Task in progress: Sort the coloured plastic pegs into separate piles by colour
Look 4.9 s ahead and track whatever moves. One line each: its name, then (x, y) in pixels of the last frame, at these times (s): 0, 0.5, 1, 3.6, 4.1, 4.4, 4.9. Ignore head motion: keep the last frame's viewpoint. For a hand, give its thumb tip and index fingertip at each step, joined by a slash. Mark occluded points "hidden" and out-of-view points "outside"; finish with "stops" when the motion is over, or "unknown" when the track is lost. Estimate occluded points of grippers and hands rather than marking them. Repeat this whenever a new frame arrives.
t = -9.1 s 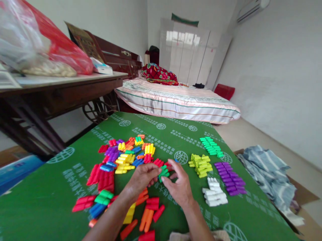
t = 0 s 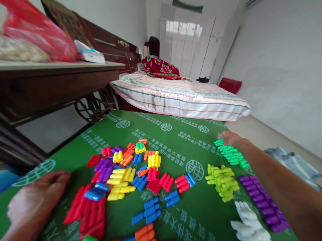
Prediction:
green triple peg block: (90, 238) (90, 238) (90, 238) (90, 238) (90, 238) (153, 193) (202, 158)
right hand: (226, 144)/(219, 141) (225, 143)/(218, 141) (195, 148)/(190, 145) unknown

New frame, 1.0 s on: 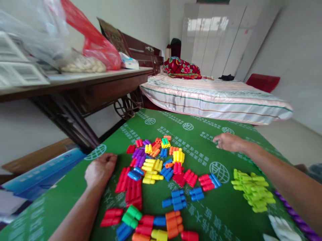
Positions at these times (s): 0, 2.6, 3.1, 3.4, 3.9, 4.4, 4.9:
green triple peg block: (132, 216) (132, 216) (132, 216) (179, 187) (227, 158) (245, 162) (263, 165)

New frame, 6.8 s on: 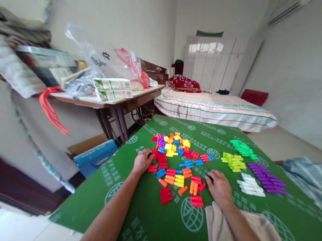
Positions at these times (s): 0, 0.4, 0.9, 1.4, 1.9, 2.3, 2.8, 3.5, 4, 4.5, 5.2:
small blue peg block: (210, 157) (210, 157) (210, 157) (210, 157) (210, 157) (211, 160) (209, 163) (202, 166) stops
blue multi-peg cluster: (187, 164) (187, 164) (187, 164) (187, 164) (187, 164) (187, 164) (187, 164) (187, 164) (189, 159) (191, 153) (202, 153)
left hand: (153, 155)/(153, 154) (153, 155)/(154, 154) (153, 154)/(153, 153) (152, 154)/(153, 154) (152, 154)/(152, 154) (152, 153)/(152, 154) (153, 153)/(152, 154) (151, 151)/(151, 152) (192, 165)/(191, 162) (198, 156)/(194, 157) (207, 146)/(202, 147)
right hand: (208, 176)/(208, 174) (208, 176)/(207, 175) (208, 176)/(207, 174) (208, 177)/(206, 174) (215, 160)/(208, 151) (211, 161)/(209, 155) (210, 164)/(204, 156) (202, 166)/(199, 162) (202, 163)/(200, 162) (202, 161)/(201, 162) (202, 158)/(203, 161)

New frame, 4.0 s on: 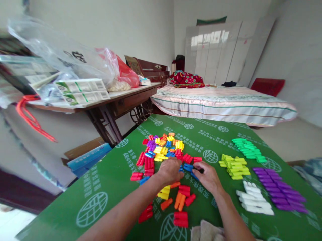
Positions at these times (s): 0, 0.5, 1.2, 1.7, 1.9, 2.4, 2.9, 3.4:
blue multi-peg cluster: (179, 165) (182, 158) (195, 158) (195, 156) (197, 157) (197, 154) (197, 153) (200, 142)
left hand: (182, 173)/(181, 169) (188, 162)/(183, 164) (198, 151)/(194, 151) (198, 149)/(196, 150) (201, 152)/(198, 151) (201, 159)/(200, 159) (200, 160)/(201, 157) (201, 147)/(202, 145)
right hand: (194, 170)/(192, 169) (194, 168)/(192, 169) (193, 165)/(194, 168) (196, 163)/(193, 162) (196, 163)/(195, 163) (196, 160)/(196, 165) (196, 161)/(196, 164) (196, 160)/(194, 162)

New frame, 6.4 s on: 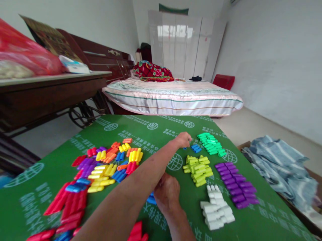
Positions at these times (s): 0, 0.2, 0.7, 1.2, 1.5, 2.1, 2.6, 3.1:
left hand: (190, 146)/(191, 143) (186, 147)/(186, 143) (183, 151)/(180, 146) (195, 146)/(193, 143) (197, 149)/(195, 145) (191, 147)/(195, 146) (161, 160)/(164, 161) (139, 201)/(147, 192)

